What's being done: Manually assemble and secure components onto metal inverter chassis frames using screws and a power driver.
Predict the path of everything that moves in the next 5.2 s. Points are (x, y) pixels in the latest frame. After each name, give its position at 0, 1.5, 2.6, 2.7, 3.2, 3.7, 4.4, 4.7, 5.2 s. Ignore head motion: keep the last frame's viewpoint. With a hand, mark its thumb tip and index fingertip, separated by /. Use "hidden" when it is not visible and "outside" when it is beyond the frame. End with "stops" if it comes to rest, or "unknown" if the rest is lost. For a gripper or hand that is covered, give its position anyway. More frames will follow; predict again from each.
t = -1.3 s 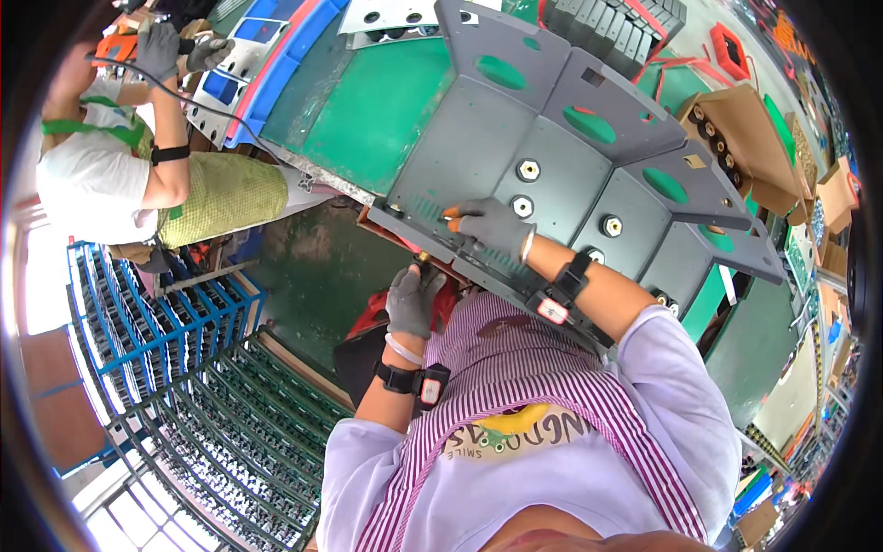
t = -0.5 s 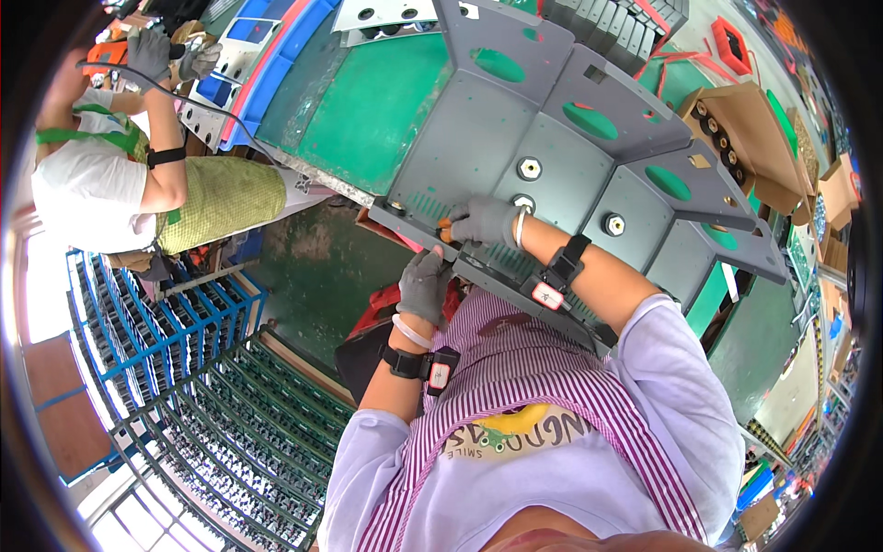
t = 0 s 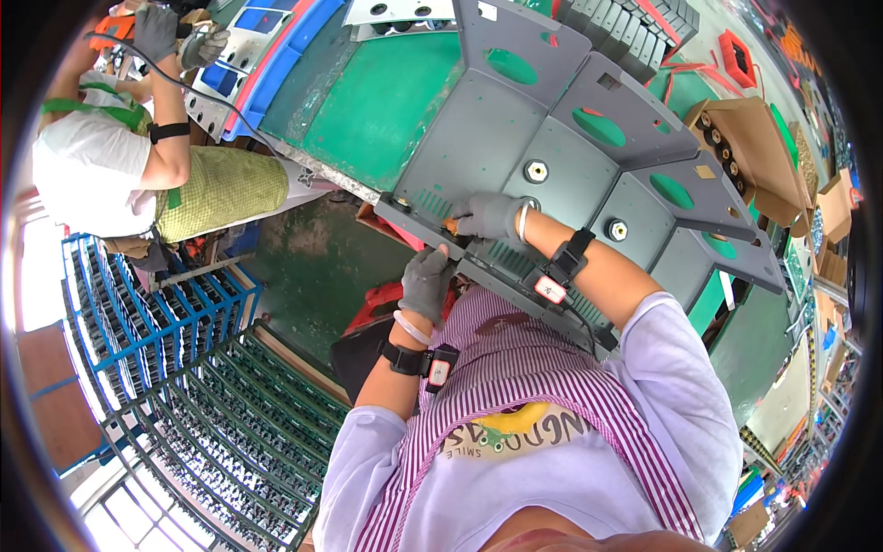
black round socket with brass nut: (530, 204) (530, 204) (527, 193) (526, 192) (545, 251) (529, 329) (493, 326) (508, 315) (461, 285)
left hand: (445, 249)/(455, 253) (452, 253)/(453, 245) (450, 249)/(449, 252) (443, 245)/(448, 251) (517, 274)/(517, 257) (522, 339)/(519, 336) (471, 318)/(493, 311) (485, 308)/(510, 289) (475, 291)/(465, 288)
right hand: (460, 232)/(453, 223) (451, 221)/(461, 216) (488, 203)/(496, 192) (516, 218)/(519, 201) (566, 242)/(531, 222) (527, 303)/(522, 306) (507, 324)/(502, 292) (518, 320)/(512, 285) (499, 240)/(488, 231)

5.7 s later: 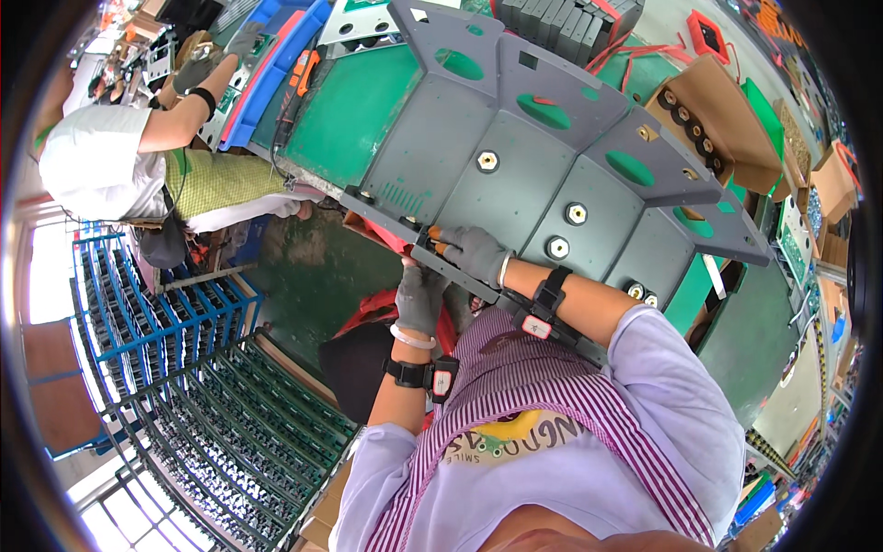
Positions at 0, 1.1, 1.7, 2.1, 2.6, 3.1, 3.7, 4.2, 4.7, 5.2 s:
black round socket with brass nut: (487, 161) (487, 161) (487, 161) (487, 161) (487, 161) (487, 161) (478, 197) (483, 285) (463, 296) (485, 298)
left hand: (419, 261)/(430, 261) (439, 266)/(437, 268) (430, 261)/(440, 259) (434, 262)/(441, 263) (439, 266)/(439, 263) (435, 262)/(439, 262) (425, 265)/(424, 256) (490, 302)/(475, 291) (443, 295)/(468, 286) (463, 303)/(483, 289)
right hand: (443, 246)/(435, 232) (444, 245)/(442, 234) (439, 240)/(441, 242) (435, 239)/(444, 234) (438, 239)/(448, 242) (442, 228)/(461, 232) (493, 198)/(473, 182) (484, 286)/(486, 271) (507, 274)/(507, 244) (504, 298)/(495, 275)

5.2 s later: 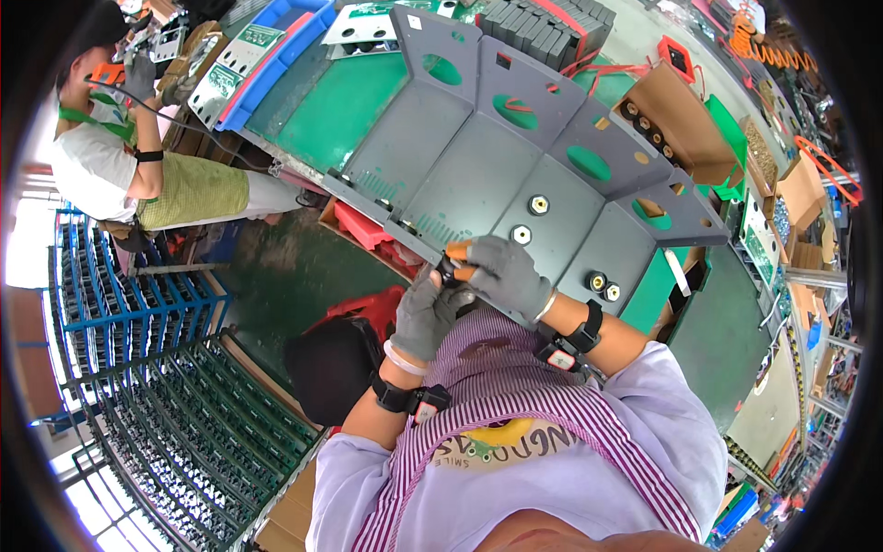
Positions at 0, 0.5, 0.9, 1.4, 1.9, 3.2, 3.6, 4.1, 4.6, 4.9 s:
black round socket with brass nut: (450, 270) (448, 268) (443, 258) hidden hidden (457, 252) stops
left hand: (429, 275)/(449, 265) (453, 285)/(447, 275) (441, 282)/(440, 277) (413, 255)/(426, 262) (427, 267)/(423, 264) (453, 269)/(455, 267) (456, 268)/(455, 268) (455, 270)/(454, 264) (455, 267)/(455, 260) (454, 271)/(454, 268)
right hand: (468, 270)/(460, 247) (461, 245)/(452, 239) (450, 258)/(441, 248) (432, 248)/(437, 241) (443, 237)/(444, 235) (466, 252)/(451, 247) (459, 248)/(457, 249) (453, 248)/(466, 247) (463, 247)/(456, 247) (451, 243)/(462, 244)

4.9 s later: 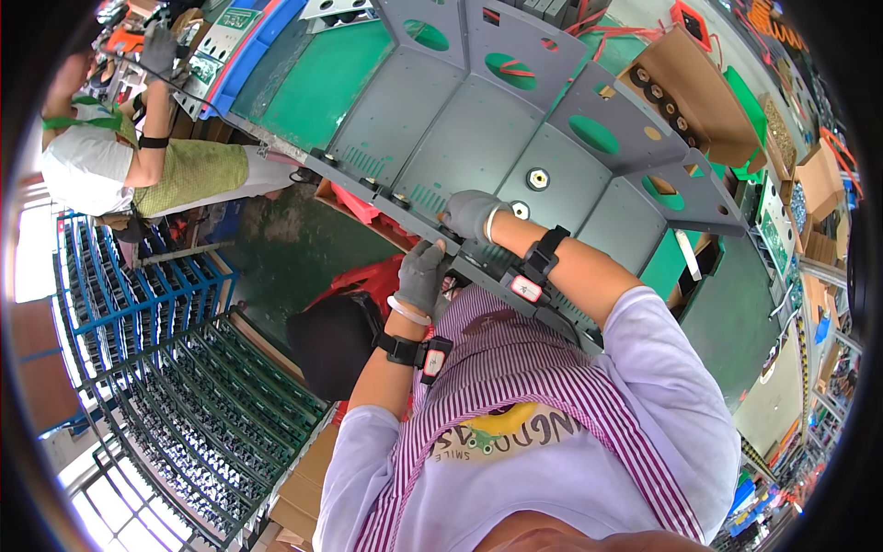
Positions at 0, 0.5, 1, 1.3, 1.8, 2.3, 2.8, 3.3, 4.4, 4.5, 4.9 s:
black round socket with brass nut: (519, 211) hidden hidden hidden (510, 206) (511, 237) (492, 304) (457, 337) (466, 260) (466, 261) (463, 250)
left hand: (448, 250)/(448, 246) (442, 244)/(449, 245) (443, 243)/(449, 245) (441, 243)/(448, 243) (444, 244)/(446, 239) (454, 268)/(454, 259) (493, 320)/(483, 310) (432, 343)/(465, 330) (474, 275)/(467, 264) (474, 276)/(467, 267) (451, 262)/(466, 261)
right hand: (445, 220)/(457, 219) (463, 228)/(452, 220) (443, 221)/(461, 220) (445, 210)/(464, 225) (487, 196)/(494, 197) (530, 236)/(504, 222) (507, 322)/(494, 293) (491, 318)/(489, 284) (484, 253)/(476, 244) stops

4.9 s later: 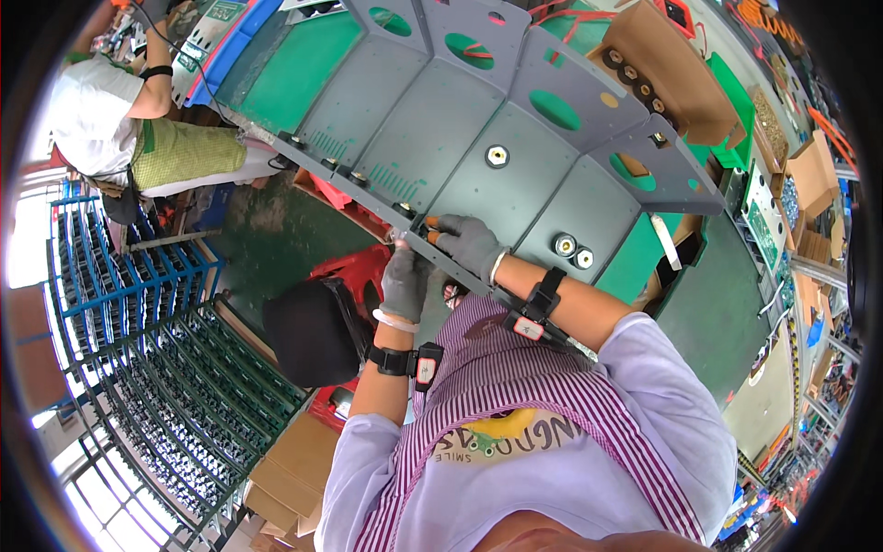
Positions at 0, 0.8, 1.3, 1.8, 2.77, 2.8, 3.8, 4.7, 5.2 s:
left hand: (408, 243)/(425, 242) (418, 243)/(431, 245) (420, 245)/(431, 249) (425, 248)/(432, 248) (422, 247)/(433, 245) (422, 246)/(433, 246) (425, 245)/(433, 247) (420, 243)/(434, 244) (427, 247)/(432, 245)

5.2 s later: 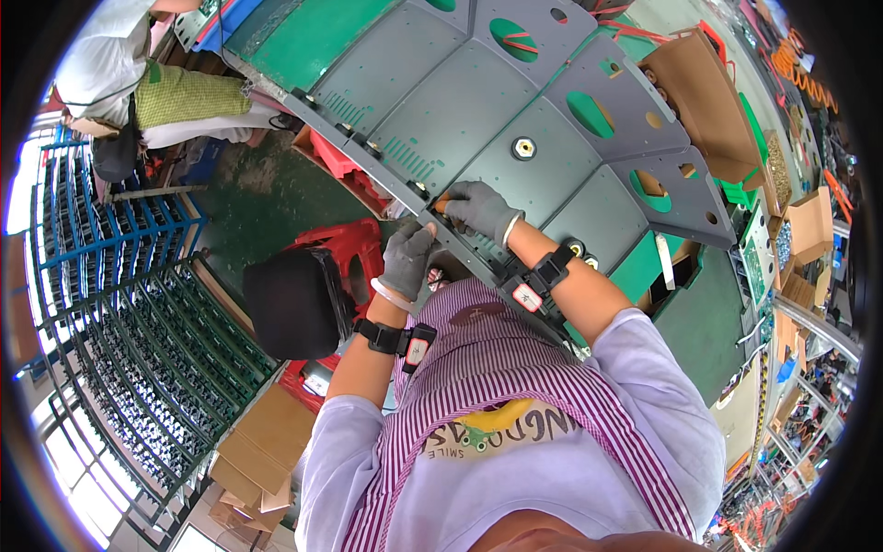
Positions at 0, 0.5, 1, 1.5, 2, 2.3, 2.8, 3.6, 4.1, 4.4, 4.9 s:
black round socket with brass nut: (523, 148) (523, 148) (523, 148) (523, 148) (521, 149) (506, 203) (503, 305) (636, 298) (607, 301) (589, 302) (566, 304)
left hand: (435, 231)/(439, 230) (435, 231)/(438, 229) (433, 229)/(440, 226) (433, 228)/(438, 222) (433, 230)/(430, 223) (439, 244)/(435, 232) (486, 317)/(500, 304) (630, 305)/(627, 263) (620, 296)/(616, 278) (580, 297)/(577, 301) (543, 293)/(563, 289)
right hand: (440, 208)/(442, 204) (446, 208)/(444, 209) (454, 205)/(450, 210) (456, 189)/(466, 216) (526, 158)/(526, 136) (526, 210)/(502, 184) (520, 274)/(492, 280) (630, 290)/(643, 279) (597, 293)/(609, 271) (582, 295)/(593, 282) (570, 284)/(567, 262)

